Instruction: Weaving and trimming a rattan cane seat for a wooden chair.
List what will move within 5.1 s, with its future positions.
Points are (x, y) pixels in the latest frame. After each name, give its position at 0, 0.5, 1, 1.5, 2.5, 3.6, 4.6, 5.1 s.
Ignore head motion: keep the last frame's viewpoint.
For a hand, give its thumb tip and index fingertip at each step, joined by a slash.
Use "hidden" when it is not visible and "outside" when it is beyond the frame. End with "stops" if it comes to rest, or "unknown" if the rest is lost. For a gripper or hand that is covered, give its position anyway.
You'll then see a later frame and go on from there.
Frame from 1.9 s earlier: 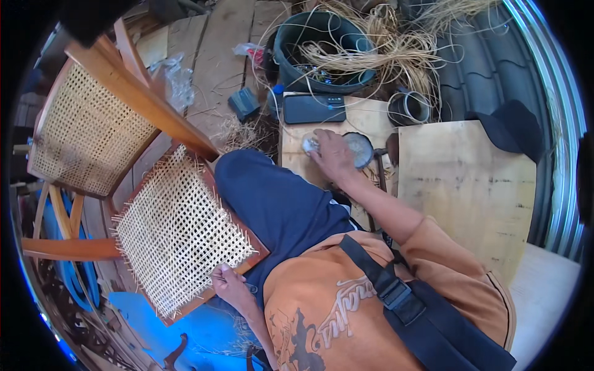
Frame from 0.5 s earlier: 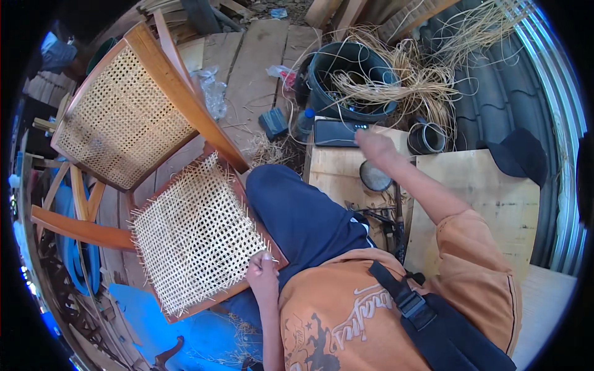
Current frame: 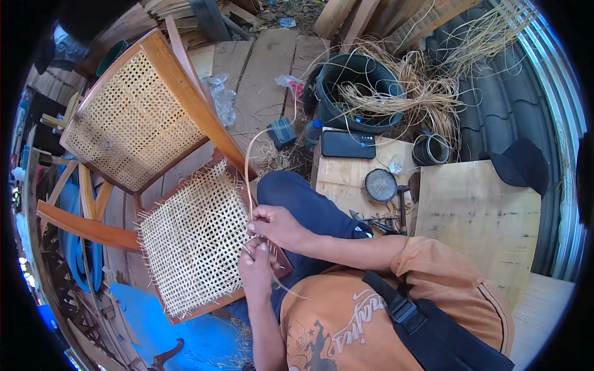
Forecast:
long rattan strand: (249, 190) (271, 197) (260, 204) (270, 196) (271, 240) (291, 226) (244, 111) hidden
small metal weaving tool with grey-blue handle: (249, 251) hidden hidden hidden hidden (267, 273) (274, 312) (280, 305)
left hand: (261, 245)/(268, 247) (244, 296)/(246, 297) (213, 347)/(214, 349) (240, 317)/(247, 322) (264, 294)/(267, 295) (269, 278)/(267, 277) (267, 297)/(273, 293) (270, 296)/(270, 293)
right hand: (251, 225)/(252, 226) (277, 158)/(276, 161) (293, 109)/(292, 111) (316, 54)/(324, 65) (273, 198)/(273, 200) (273, 266)/(270, 264) (249, 115)/(245, 119) (243, 122)/(238, 121)

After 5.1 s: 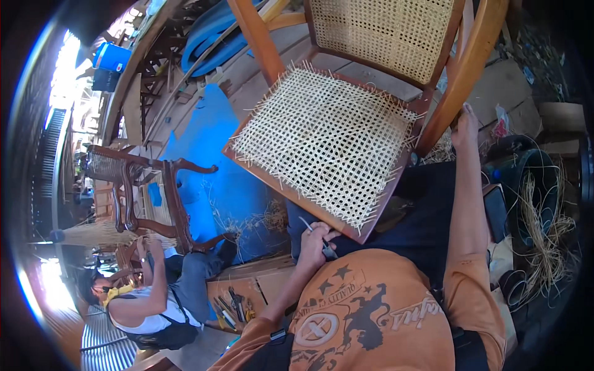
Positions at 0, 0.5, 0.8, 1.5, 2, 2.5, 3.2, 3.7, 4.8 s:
small metal weaving tool with grey-blue handle: (321, 241) (285, 195) (385, 140) (386, 150) hidden hidden (407, 127) (386, 118) (389, 165)
left hand: (325, 228)/(327, 226) (305, 197)/(298, 202) (380, 142)/(370, 147) (407, 134)/(394, 140) (405, 137)/(397, 144) (406, 127)/(397, 132) (405, 134)/(394, 133) (384, 119)/(376, 122) (402, 141)/(392, 147)
right hand: (460, 101)/(457, 96) (487, 112)/(486, 107) (441, 111)/(431, 108) (423, 116)/(420, 114) (418, 123)/(417, 122) (418, 123)/(419, 122) (416, 128)/(413, 120) (404, 111)/(396, 116) (414, 122)/(414, 123)

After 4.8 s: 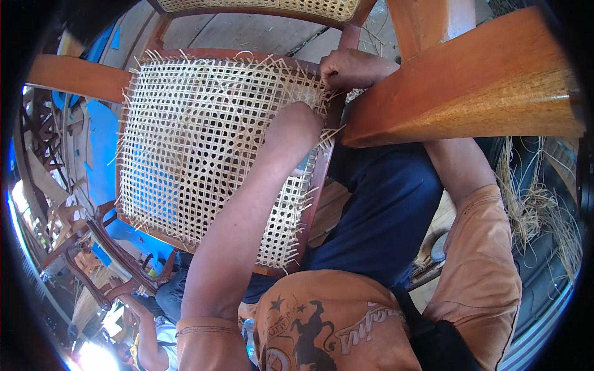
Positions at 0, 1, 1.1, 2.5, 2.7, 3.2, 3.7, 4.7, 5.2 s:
small metal weaving tool with grey-blue handle: (304, 158) (300, 148) (299, 147) (242, 161) (240, 160) (239, 164) (283, 139) (293, 133) (230, 155)
left hand: (316, 118)/(304, 128) (314, 120)/(313, 135) (313, 120)/(314, 136) (242, 164)/(231, 178) (241, 163)/(232, 176) (245, 121)/(242, 133) (306, 118)/(298, 137) (316, 106)/(302, 120) (225, 164)/(217, 171)
right hand: (331, 86)/(331, 86) (323, 87)/(327, 87) (321, 86)/(325, 87) (377, 53)/(366, 41) (440, 151)/(436, 153) (275, 101)/(278, 91) (307, 71)/(310, 59) (302, 68)/(306, 62) (279, 92)/(284, 81)

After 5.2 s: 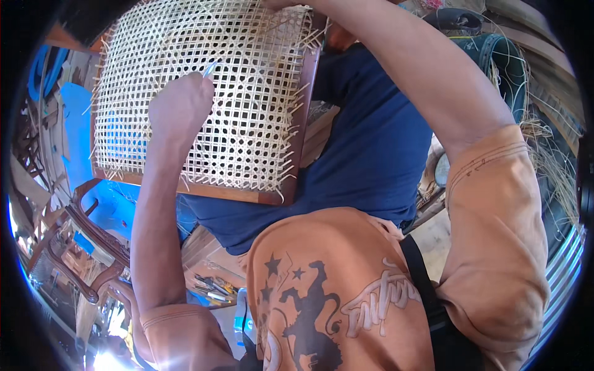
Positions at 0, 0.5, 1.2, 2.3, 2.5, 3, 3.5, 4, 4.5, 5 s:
small metal weaving tool with grey-blue handle: (208, 72) (240, 69) (261, 73) (237, 77) (234, 74) (237, 56) (208, 97) (221, 92) (232, 88) (228, 88)
left hand: (204, 79)/(194, 94) (257, 49)/(255, 65) (276, 38)/(264, 51) (256, 52)/(248, 69) (257, 53)/(244, 68) (228, 63)/(222, 74) (223, 73)/(219, 79) (258, 50)/(243, 61) (252, 59)/(241, 73) (242, 55)/(240, 72)
right hand: (257, 7)/(261, 2) (260, 6)/(261, 5) (264, 1)/outside (260, 16)/(254, 12) (250, 14)/(244, 12) (262, 20)/(259, 17) (250, 23)/(243, 18) (250, 11)/(249, 17) (253, 28)/(244, 27) (249, 34)/(239, 34)

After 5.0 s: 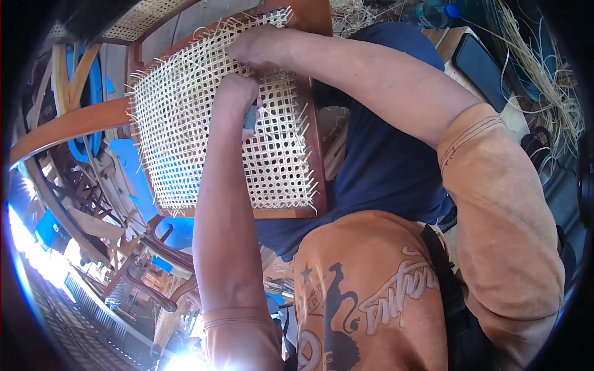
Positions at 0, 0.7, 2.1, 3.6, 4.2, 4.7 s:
long rattan strand: hidden hidden (274, 39) (245, 91) (256, 114) (207, 150)
small metal weaving tool with grey-blue handle: (251, 115) (205, 137) (250, 88) (189, 214) (181, 219) (176, 222)
left hand: (253, 82)/(258, 97) (203, 106)/(205, 126) (252, 100)/(256, 109) (192, 217)/(192, 219) (173, 230)/(179, 226) (179, 217)/(184, 223)
right hand: (251, 62)/(244, 63) (225, 85)/(226, 82) (376, 6)/(371, 1) (347, 13)/(340, 8) outside outside/(321, 21)

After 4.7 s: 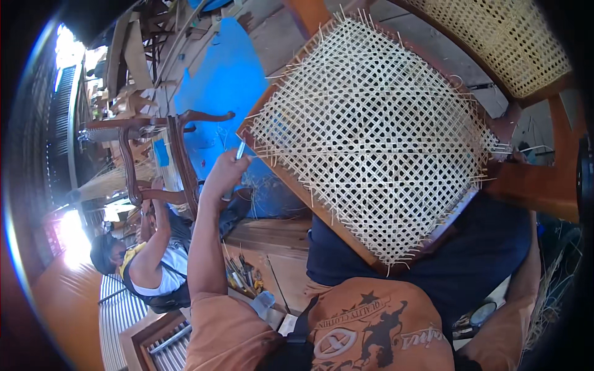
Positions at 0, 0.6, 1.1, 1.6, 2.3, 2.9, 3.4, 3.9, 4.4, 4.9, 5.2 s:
long rattan strand: (362, 148) (371, 154) (367, 152) (392, 166) (537, 275) (493, 144) (500, 149) (501, 148) (502, 148) (498, 148) (496, 147)
small metal weaving tool with grey-blue handle: (239, 154) (250, 155) (244, 162) (339, 285) (426, 160) (403, 170) (417, 160) (429, 151) (409, 180) (412, 180) hidden
left hand: (248, 155)/(245, 163) (258, 162)/(253, 168) (253, 165)/(249, 174) (320, 279)/(313, 270) (437, 149)/(435, 159) (421, 158)/(414, 167) (431, 155)/(415, 159) (431, 155)/(415, 160) (431, 157)/(420, 166) (429, 160)/(426, 170) (429, 151)/(412, 156)
right hand: (512, 153)/(495, 160) (519, 169)/(507, 164) (516, 166)/(509, 156) (392, 295)/(392, 282) unknown

